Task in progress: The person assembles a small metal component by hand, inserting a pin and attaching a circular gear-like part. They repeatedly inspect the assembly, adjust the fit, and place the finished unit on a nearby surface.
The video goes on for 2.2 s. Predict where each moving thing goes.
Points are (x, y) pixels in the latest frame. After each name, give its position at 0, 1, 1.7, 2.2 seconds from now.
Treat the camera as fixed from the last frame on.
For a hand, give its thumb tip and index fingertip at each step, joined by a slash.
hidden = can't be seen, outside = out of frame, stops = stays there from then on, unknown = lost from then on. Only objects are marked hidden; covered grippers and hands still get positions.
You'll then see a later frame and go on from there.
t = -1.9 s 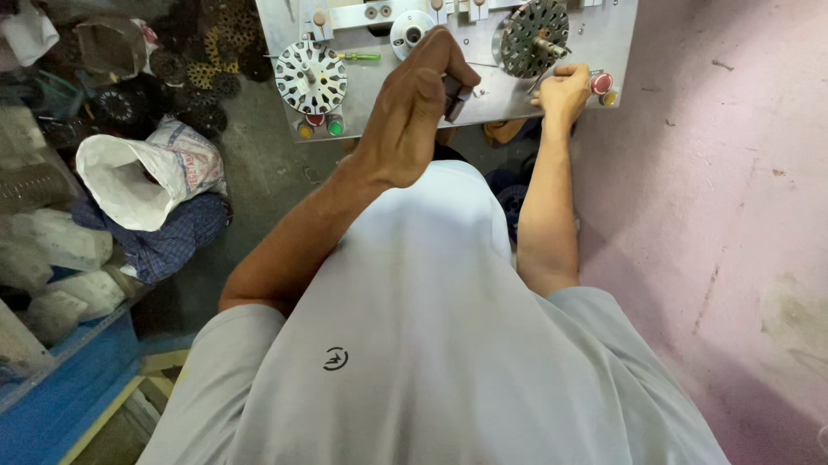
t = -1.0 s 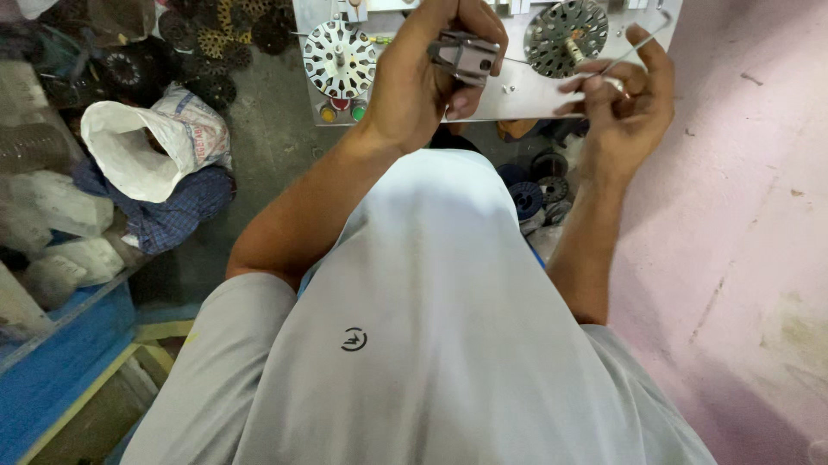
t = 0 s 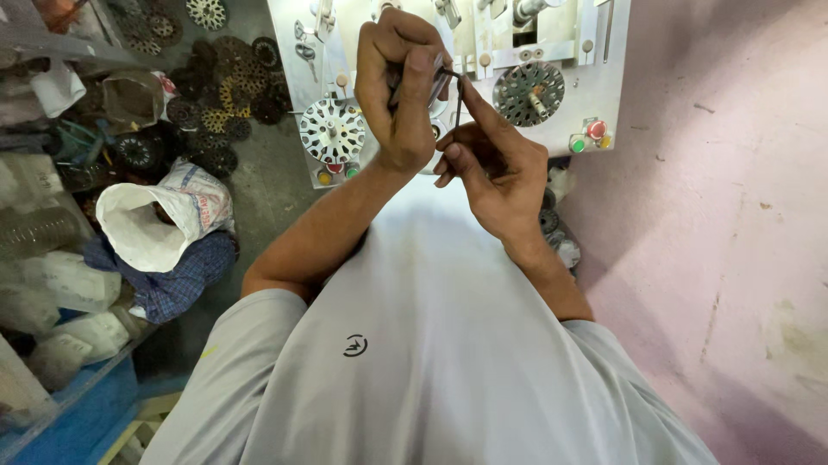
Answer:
slotted metal block: (436, 78) (397, 97) (434, 133) (437, 104)
L-shaped hex key: (458, 106) (449, 116) (480, 116) (484, 105)
left hand: (419, 57)/(416, 64) (419, 63)/(425, 64) (419, 81)/(446, 121) (419, 40)/(448, 96)
right hand: (452, 143)/(465, 82) (447, 152)/(449, 89) (494, 117)/(486, 108) (474, 106)/(474, 101)

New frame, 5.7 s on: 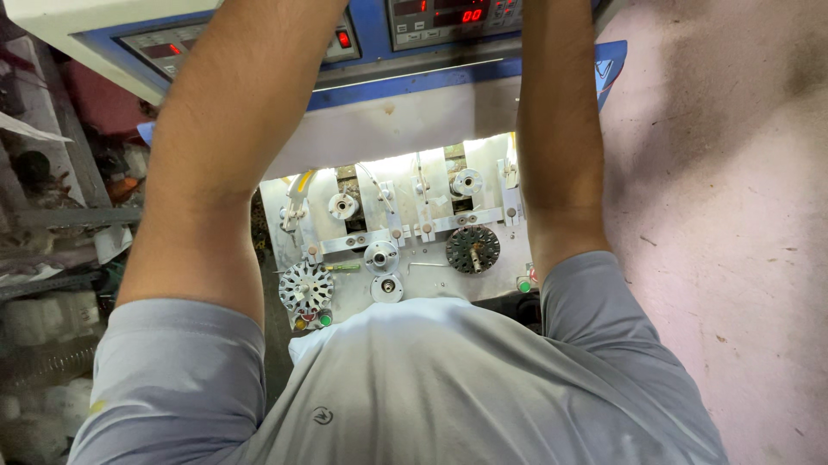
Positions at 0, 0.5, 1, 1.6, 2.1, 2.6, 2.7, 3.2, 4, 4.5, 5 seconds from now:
slotted metal block: hidden hidden (408, 70) (344, 290) (336, 317) (344, 313) (347, 313) (361, 306) (369, 307) (378, 306) (380, 286)
L-shaped hex key: hidden hidden hidden (367, 339) (331, 370) (346, 372) (342, 370) (348, 357) (372, 351) (404, 337) (397, 303)

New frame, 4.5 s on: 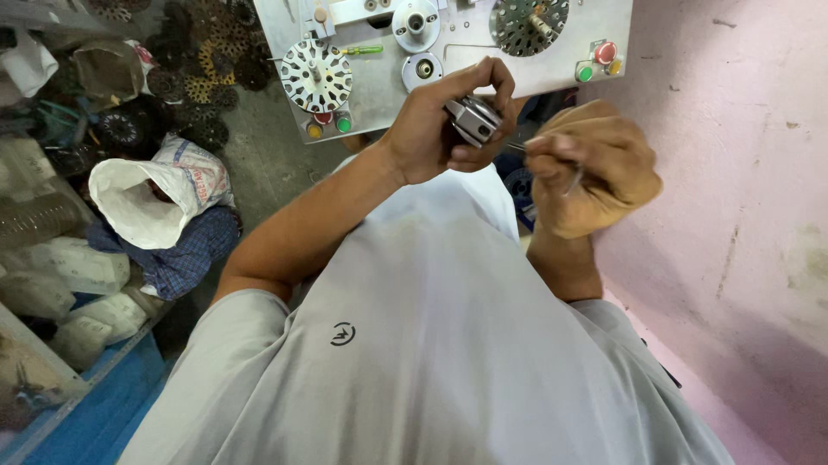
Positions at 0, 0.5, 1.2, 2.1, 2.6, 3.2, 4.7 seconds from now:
slotted metal block: (474, 119) (468, 89) (459, 97) (432, 66) (460, 56) (550, 42) (615, 143)
L-shaped hex key: (541, 154) (499, 111) (485, 122) (449, 93) (600, 24) (589, 27) (589, 27)
dark slotted stator disc with shaft: (529, 19) (529, 19) (529, 19) (529, 19) (529, 19) (529, 19) (567, 111)
left hand: (477, 54)/(492, 108) (457, 7)/(476, 78) (448, 10)/(459, 83) outside/(422, 57) (453, 9)/(465, 43) (565, 28)/(559, 14) (584, 157)/(626, 72)
right hand: (530, 166)/(555, 143) (503, 113)/(501, 97) (496, 116)/(486, 111) (456, 91)/(457, 89) (591, 22)/(599, 22) (567, 54)/(568, 20) (602, 161)/(644, 112)

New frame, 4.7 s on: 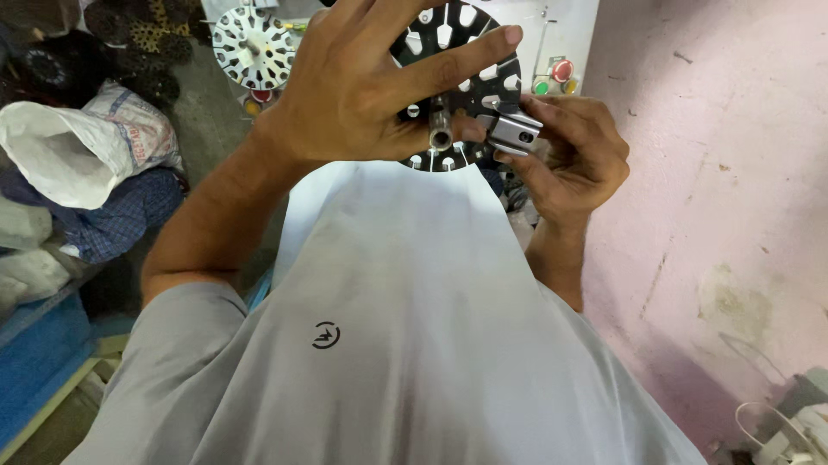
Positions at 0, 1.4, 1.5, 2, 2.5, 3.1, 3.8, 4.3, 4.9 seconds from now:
slotted metal block: (514, 132) (357, 45) (354, 49) (359, 79) (401, 99) (437, 83) (605, 95) (566, 48) outside
dark slotted stator disc with shaft: (440, 85) (257, 42) (252, 42) (231, 38) outside outside outside outside outside
left hand: (463, 138)/(494, 48) outside/(301, 15) outside/(297, 18) outside/(310, 25) (323, 93)/(322, 52) (350, 48)/(356, 9) outside (465, 28)/(474, 9) outside
right hand: (502, 149)/(540, 103) (349, 66)/(347, 17) (344, 70)/(344, 20) (347, 99)/(359, 53) (382, 107)/(397, 97) (417, 104)/(452, 82) (603, 133)/(648, 64) (586, 85)/(595, 6) outside

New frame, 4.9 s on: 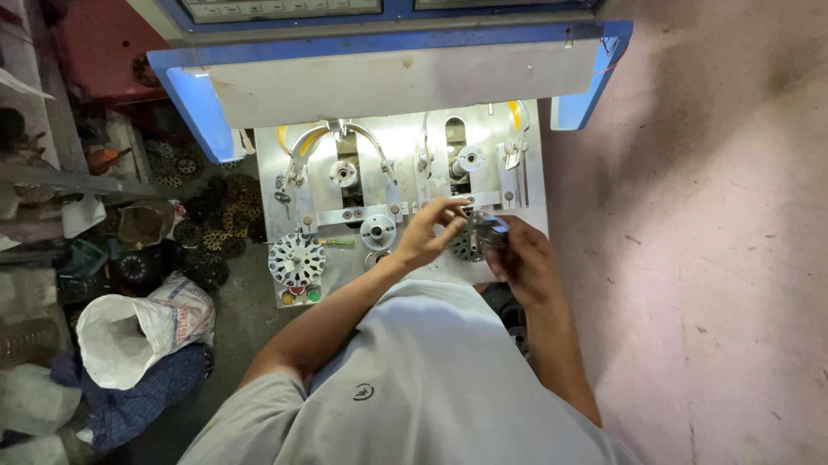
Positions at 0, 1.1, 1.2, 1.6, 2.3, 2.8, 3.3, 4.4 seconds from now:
slotted metal block: (489, 231) (389, 261) (385, 250) (370, 232) (381, 233) (384, 222) (384, 258) (388, 239)
L-shaped hex key: hidden (522, 236) (503, 230) (395, 240) (402, 237) (408, 234) (409, 256) (428, 240)
left hand: (465, 224)/(469, 202) (391, 255)/(400, 253) (380, 233)/(391, 236) (331, 194)/(376, 216) (388, 202)/(381, 223) (407, 208)/(395, 223) (387, 226)/(399, 246) (392, 195)/(404, 215)
right hand: (519, 225)/(489, 226) (521, 217)/(528, 217) (508, 219)/(515, 218) (403, 258)/(401, 239) (407, 250)/(402, 232) (409, 243)/(408, 229) (411, 263)/(405, 250) (427, 237)/(439, 235)

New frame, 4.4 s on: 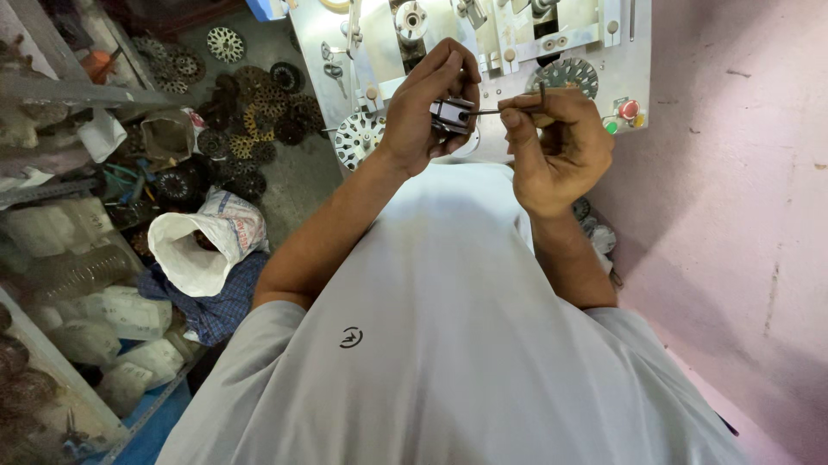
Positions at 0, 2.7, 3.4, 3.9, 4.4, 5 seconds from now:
slotted metal block: (452, 116) hidden outside (418, 37) (484, 130) (492, 152)
L-shaped hex key: (508, 110) hidden hidden outside (501, 116) (513, 146)

